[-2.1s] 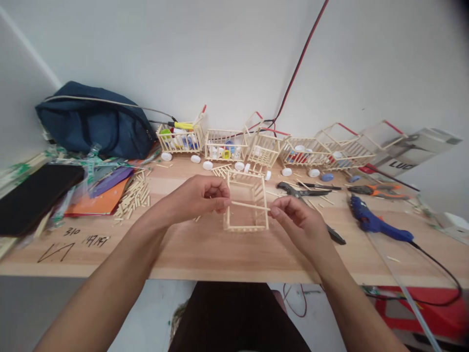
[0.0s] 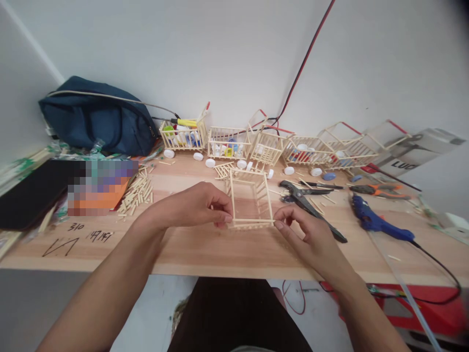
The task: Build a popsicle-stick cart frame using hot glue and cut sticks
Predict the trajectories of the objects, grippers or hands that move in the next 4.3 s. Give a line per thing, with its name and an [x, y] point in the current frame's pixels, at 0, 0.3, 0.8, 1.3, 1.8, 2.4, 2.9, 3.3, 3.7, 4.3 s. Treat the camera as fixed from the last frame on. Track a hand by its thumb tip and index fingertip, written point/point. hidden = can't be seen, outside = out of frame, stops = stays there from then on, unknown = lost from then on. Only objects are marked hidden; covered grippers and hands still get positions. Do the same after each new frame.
black ratchet cutter: [309, 206] [309, 206] [309, 206] [309, 206] [309, 206] [309, 206] [309, 206] [309, 206] [305, 202] [458, 219]
thin wooden stick: [254, 222] [254, 222] [255, 221] [254, 221] [253, 222] [265, 231] [301, 263] [300, 270] [297, 272] [304, 267]
left hand: [229, 221]/[227, 227] [230, 222]/[228, 227] [231, 222]/[228, 227] [232, 222]/[228, 227] [229, 217]/[226, 226] [256, 202]/[253, 201] [301, 266]/[301, 270] [300, 272]/[306, 275] [299, 277]/[302, 280] [312, 269]/[309, 276]
right hand: [278, 223]/[278, 224] [278, 222]/[279, 225] [279, 220]/[279, 224] [278, 220]/[279, 225] [277, 222]/[279, 227] [294, 232]/[295, 238] [309, 266]/[309, 267] [329, 250]/[318, 244] [316, 219]/[317, 214] [429, 247]/[400, 223]

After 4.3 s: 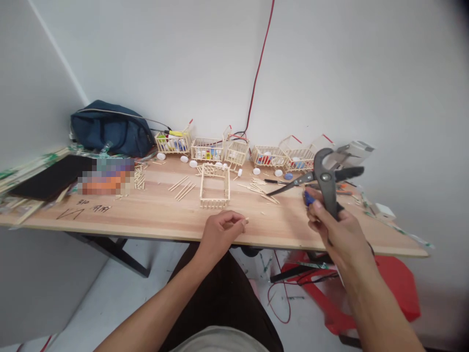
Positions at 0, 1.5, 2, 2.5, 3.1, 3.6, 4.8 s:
black ratchet cutter: [325, 184] [311, 243] [282, 259] [281, 259] [280, 261] [278, 261] [286, 254]
thin wooden stick: [243, 221] [259, 237] [265, 239] [265, 238] [264, 237] [261, 238] [267, 230]
left hand: [246, 220]/[246, 228] [265, 237]/[265, 243] [269, 238]/[262, 243] [270, 239]/[261, 241] [268, 242]/[258, 242] [266, 240]/[256, 242] [261, 232]/[263, 238]
right hand: [311, 201]/[306, 193] [307, 263]/[284, 239] [287, 282]/[272, 258] [284, 284]/[271, 257] [279, 285]/[274, 256] [279, 284]/[270, 264] [284, 265]/[283, 280]

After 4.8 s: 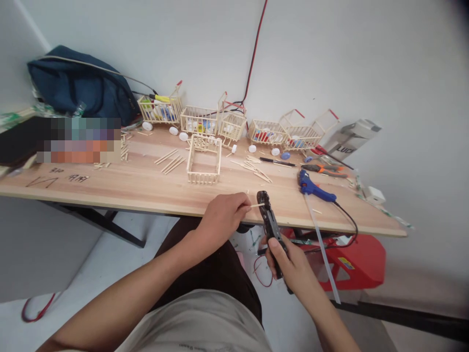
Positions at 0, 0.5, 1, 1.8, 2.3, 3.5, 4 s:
black ratchet cutter: [271, 230] [269, 224] [268, 223] [269, 219] [267, 217] [264, 172] [267, 173]
thin wooden stick: [254, 206] [250, 204] [249, 202] [246, 199] [247, 198] [212, 142] [211, 136]
left hand: [248, 208]/[249, 214] [244, 205]/[245, 209] [243, 203]/[244, 204] [242, 201]/[241, 204] [241, 200]/[242, 203] [206, 142]/[208, 144] [204, 140]/[206, 141]
right hand: [268, 240]/[266, 253] [266, 226]/[271, 254] [264, 220]/[275, 254] [262, 214]/[278, 251] [261, 214]/[279, 250] [265, 166]/[256, 190] [268, 168]/[256, 186]

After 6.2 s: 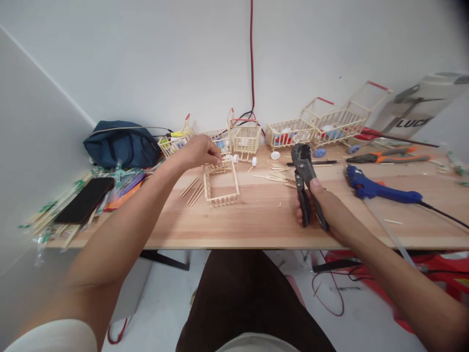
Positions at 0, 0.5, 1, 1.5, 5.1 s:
thin wooden stick: [224, 159] [228, 185] [227, 189] [227, 190] [256, 211]
left hand: [219, 162]/[219, 161] [220, 185]/[221, 188] [217, 189]/[219, 192] [218, 190]/[218, 194] [191, 197]/[192, 195]

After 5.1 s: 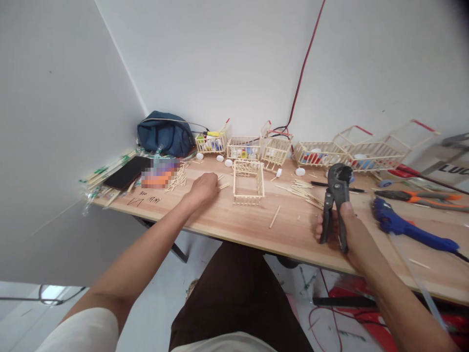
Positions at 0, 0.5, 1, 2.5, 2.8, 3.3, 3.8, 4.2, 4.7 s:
black ratchet cutter: [336, 203] [337, 203] [339, 202] [317, 194] [321, 195] [334, 192] [330, 193] stops
thin wooden stick: [275, 216] [275, 216] [275, 216] [278, 214] [285, 219] [295, 224] [294, 226] stops
thin wooden stick: [222, 179] [223, 178] [213, 170] [295, 230] [295, 229] [302, 230] stops
thin wooden stick: [221, 176] [221, 175] [212, 169] [293, 229] [294, 228] [301, 228] [300, 229] stops
left hand: [216, 190]/[216, 189] [213, 190]/[215, 190] [208, 179]/[210, 178] [272, 220]/[270, 219] [269, 220]/[275, 221] [310, 230]/[297, 236] [310, 233]/[295, 234] [311, 233]/[293, 234] [312, 238]/[295, 235]

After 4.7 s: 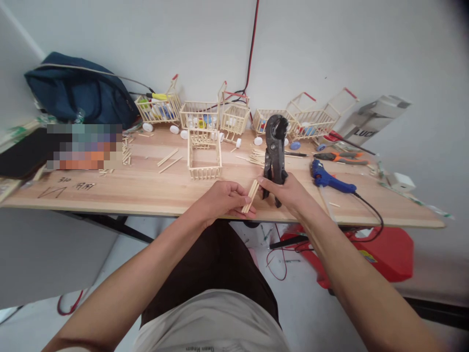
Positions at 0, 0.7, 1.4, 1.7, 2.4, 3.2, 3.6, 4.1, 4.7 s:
black ratchet cutter: [275, 157] [275, 156] [275, 161] [274, 158] [278, 158] [276, 161] [272, 162] [261, 166] [277, 196]
thin wooden stick: [250, 197] [252, 199] [240, 180] [238, 183] [236, 186] [236, 186] [236, 186] [236, 186] hidden
left hand: [261, 200]/[248, 200] [256, 205]/[250, 205] [233, 186]/[232, 188] [232, 184]/[235, 182] [249, 215]/[250, 219] [250, 207]/[253, 217] [255, 208]/[252, 216] [259, 196]/[253, 207] [253, 191]/[250, 204]
right hand: [255, 178]/[262, 188] [260, 180]/[265, 188] [262, 183]/[266, 188] [264, 183]/[268, 186] [265, 184]/[269, 189] [263, 189]/[267, 192] [260, 188]/[264, 194] [259, 192]/[259, 194] [281, 209]/[273, 220]

